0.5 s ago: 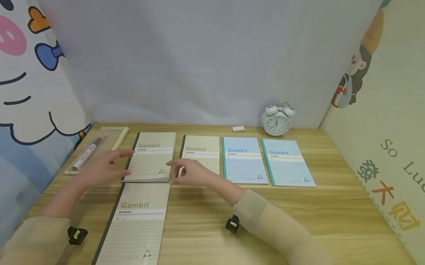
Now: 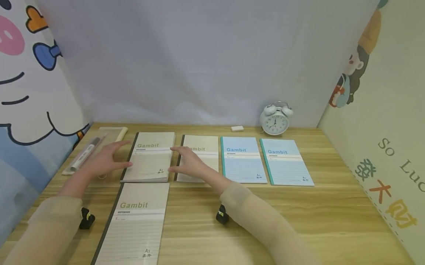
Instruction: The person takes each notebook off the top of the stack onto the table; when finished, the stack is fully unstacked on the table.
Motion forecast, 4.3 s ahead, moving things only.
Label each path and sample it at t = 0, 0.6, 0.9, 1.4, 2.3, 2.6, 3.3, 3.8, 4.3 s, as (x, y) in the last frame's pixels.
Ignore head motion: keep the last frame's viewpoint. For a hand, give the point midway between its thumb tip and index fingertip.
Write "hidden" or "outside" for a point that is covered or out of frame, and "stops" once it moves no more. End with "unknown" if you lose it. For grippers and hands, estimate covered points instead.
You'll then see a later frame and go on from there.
beige Gambit notebook: (150, 155) (150, 155) (151, 155) (150, 153) (156, 139) (163, 138) (183, 173) (193, 210) (196, 223)
left hand: (135, 151) (137, 155) (142, 155) (139, 154) (138, 136) (145, 135) (164, 163) (175, 195) (177, 208)
right hand: (169, 157) (165, 160) (165, 160) (165, 160) (172, 142) (181, 137) (201, 166) (209, 201) (211, 213)

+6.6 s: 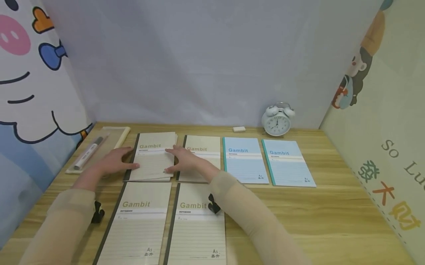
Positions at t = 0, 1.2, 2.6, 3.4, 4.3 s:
beige Gambit notebook: (153, 155) (156, 143) (215, 137) (255, 194) (258, 224)
left hand: (139, 154) (139, 137) (190, 132) (228, 180) (232, 207)
right hand: (166, 157) (172, 144) (232, 133) (264, 180) (263, 204)

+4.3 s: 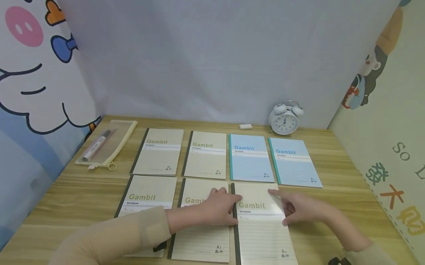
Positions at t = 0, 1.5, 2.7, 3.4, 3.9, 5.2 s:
beige Gambit notebook: (159, 152) (159, 152) (159, 152) (167, 149) (167, 144) (211, 123)
left hand: (237, 205) (161, 138) (147, 148) (148, 148) (146, 136) (183, 122)
right hand: (269, 203) (207, 136) (174, 154) (175, 155) (177, 146) (219, 119)

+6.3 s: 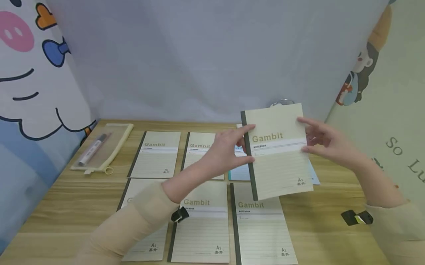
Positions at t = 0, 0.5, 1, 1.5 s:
beige Gambit notebook: (277, 151) (303, 188) (315, 210) (319, 224)
left hand: (250, 143) (276, 174) (286, 194) (289, 205)
right hand: (292, 135) (313, 165) (317, 185) (317, 197)

